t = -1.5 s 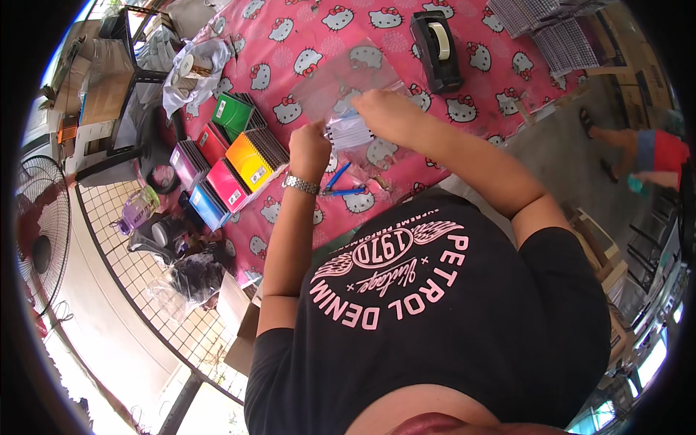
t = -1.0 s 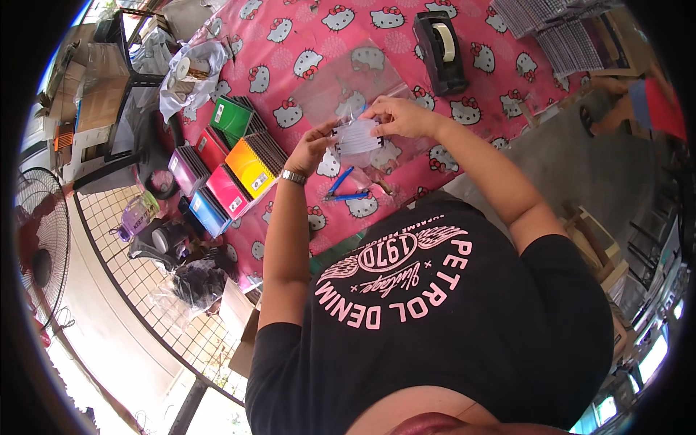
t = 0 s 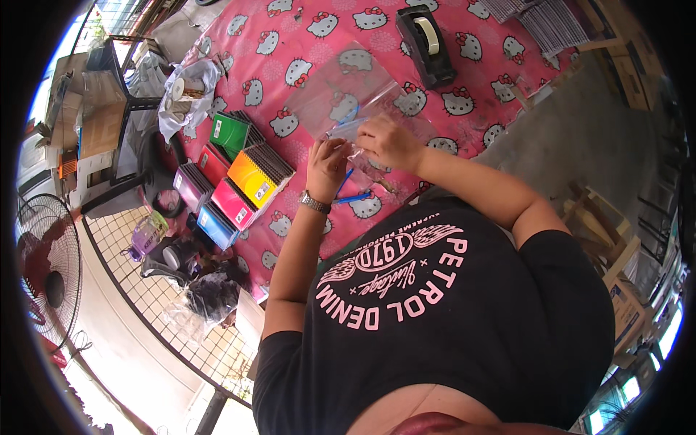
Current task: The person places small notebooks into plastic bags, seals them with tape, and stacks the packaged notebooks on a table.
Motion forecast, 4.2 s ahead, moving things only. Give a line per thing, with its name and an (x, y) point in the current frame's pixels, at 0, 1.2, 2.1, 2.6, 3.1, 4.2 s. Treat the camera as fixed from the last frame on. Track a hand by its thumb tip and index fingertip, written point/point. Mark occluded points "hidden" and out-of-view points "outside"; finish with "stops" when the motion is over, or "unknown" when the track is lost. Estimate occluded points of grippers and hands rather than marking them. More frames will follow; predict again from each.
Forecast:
plastic-wrapped pack of small notebooks: (353, 139) (355, 128) (464, 79) (589, 28) (571, 8) hidden
left hand: (345, 158)/(349, 143) (336, 131)/(337, 124) (441, 71)/(403, 37) (373, 113)/(371, 104) (322, 157)/(324, 151) (185, 198)/(185, 196)
right hand: (364, 152)/(364, 147) (347, 109)/(356, 107) (488, 74)/(484, 49) (610, 36)/(603, 33) (593, 21)/(585, 23) (221, 156)/(230, 145)

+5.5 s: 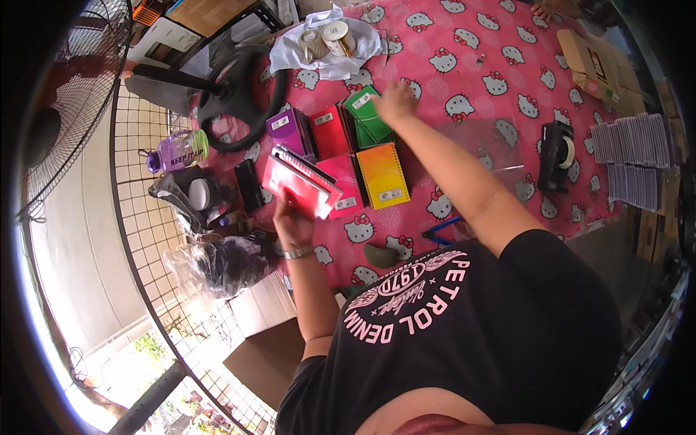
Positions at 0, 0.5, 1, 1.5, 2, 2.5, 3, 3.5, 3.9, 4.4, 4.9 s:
bundle of assorted-color spiral notebooks: hidden (348, 225) (360, 252) (351, 262) (338, 256) (351, 263) (460, 207) (473, 204) (473, 205) (484, 187) (478, 170)
left hand: (284, 190)/(289, 178) (312, 236)/(332, 208) (343, 261)/(351, 245) (326, 278)/(332, 256) (295, 278)/(309, 247) (321, 272)/(327, 254) (463, 215)/(448, 194) (476, 217)/(467, 182) (476, 215)/(472, 188) (469, 203)/(468, 178) (469, 159)/(458, 153)
right hand: (369, 97)/(389, 88) (356, 203)/(369, 186) (362, 190)/(364, 173) (324, 170)/(324, 146) (278, 238)/(275, 224) (290, 214)/(287, 190) (474, 226)/(474, 176) (477, 217)/(487, 188) (477, 211)/(485, 186) (503, 197)/(508, 175) (497, 171)/(496, 174)

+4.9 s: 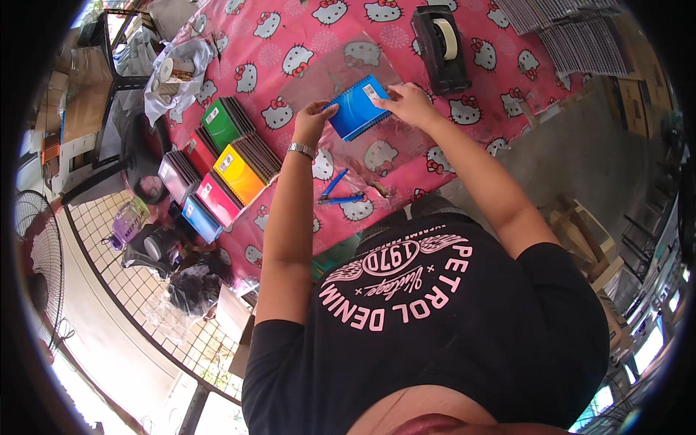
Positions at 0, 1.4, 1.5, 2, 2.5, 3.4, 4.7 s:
clear plastic wrapper: (359, 111) (359, 111) (359, 111) (359, 111) (360, 114) (351, 98) (360, 102)
left hand: (336, 104)/(329, 102) (329, 195)/(325, 188) (331, 196)/(326, 189) (332, 156)/(330, 147) (387, 150)/(378, 121) (385, 139)/(379, 114) (349, 121)/(346, 118)
right hand: (375, 100)/(387, 101) (358, 176)/(359, 174) (356, 173)/(359, 171) (382, 144)/(382, 128) (384, 88)/(384, 78) (333, 67)/(329, 63) (350, 158)/(350, 123)

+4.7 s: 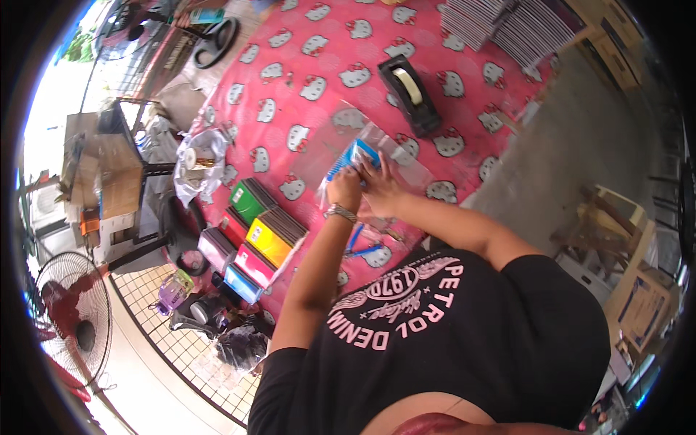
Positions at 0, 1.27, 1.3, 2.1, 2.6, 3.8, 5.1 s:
bundle of assorted-color spiral notebooks: (355, 163) (356, 168) (356, 166) (371, 192) (365, 190) (360, 186) (351, 203)
clear plastic wrapper: (357, 161) (350, 170) (351, 168) (364, 185) (355, 182) (358, 184) (345, 207)
left hand: (354, 179)/(352, 177) (368, 188)/(353, 170) (369, 188)/(355, 170) (350, 209)/(344, 192) (349, 190)/(344, 181) (358, 201)/(344, 190) (371, 224)/(371, 214)
right hand: (361, 211)/(354, 181) (365, 171)/(366, 159) (366, 170)/(366, 158) (376, 166)/(371, 169) (364, 185)/(354, 181) (427, 116)/(428, 119) (375, 207)/(339, 177)

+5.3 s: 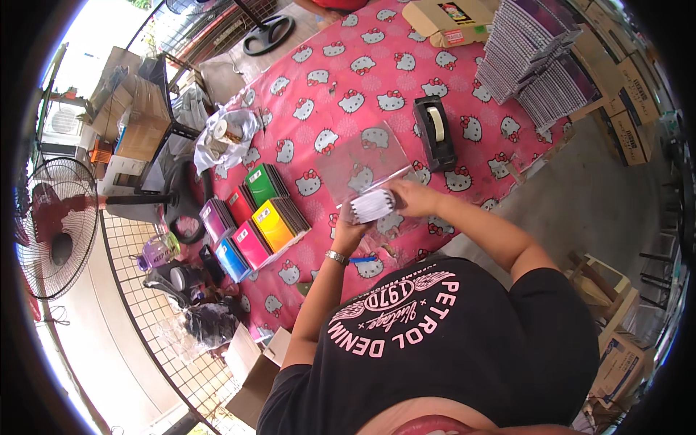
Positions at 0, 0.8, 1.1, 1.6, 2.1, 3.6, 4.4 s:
bundle of assorted-color spiral notebooks: (372, 206) (377, 208) (375, 204) (378, 206) (373, 212) (383, 197) (577, 73)
clear plastic wrapper: (372, 203) (374, 200) (371, 195) (373, 201) (373, 210) (382, 194) (577, 73)
left hand: (374, 221)/(363, 197) (357, 204)/(365, 194) (365, 202)/(364, 192) (364, 207)/(367, 201) (368, 218)/(370, 210) (377, 216)/(375, 195) (398, 164)/(396, 155)
right hand: (396, 214)/(380, 184) (383, 201)/(373, 189) (379, 199)/(377, 187) (384, 204)/(379, 194) (383, 215)/(384, 209) (382, 183)/(391, 179) (597, 75)/(597, 80)

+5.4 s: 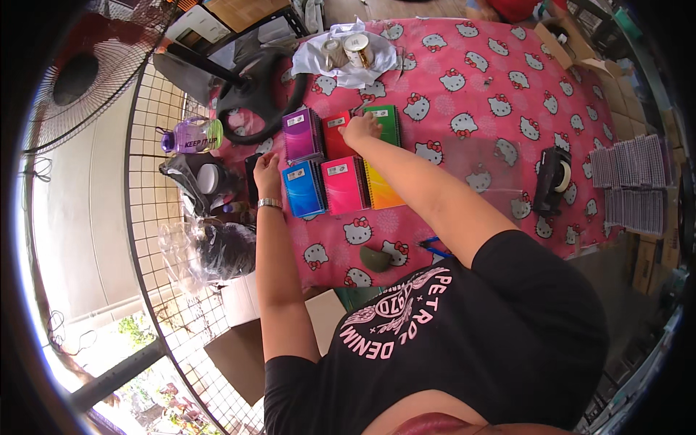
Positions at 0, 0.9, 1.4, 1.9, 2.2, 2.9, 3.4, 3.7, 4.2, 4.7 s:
purple spiral notebook: (299, 134) (289, 138) (282, 140) (293, 130) (289, 130) (292, 117) (298, 117) (264, 131) (280, 135) (284, 148)
left hand: (276, 155)/(274, 153) (279, 148)/(276, 139) (273, 150)/(270, 143) (280, 152)/(274, 142) (280, 153)/(276, 148) (283, 141)/(280, 130) (299, 141)/(290, 123) (252, 150)/(263, 143) (267, 137)/(273, 135) (272, 151)/(281, 148)
right hand: (343, 129)/(357, 123) (335, 139)/(344, 127) (365, 149)/(380, 132) (296, 143)/(308, 136) (294, 139)/(306, 129) (299, 124)/(307, 110) (296, 123)/(304, 117) (262, 133)/(272, 110) (320, 107)/(323, 108) (348, 125)/(356, 117)

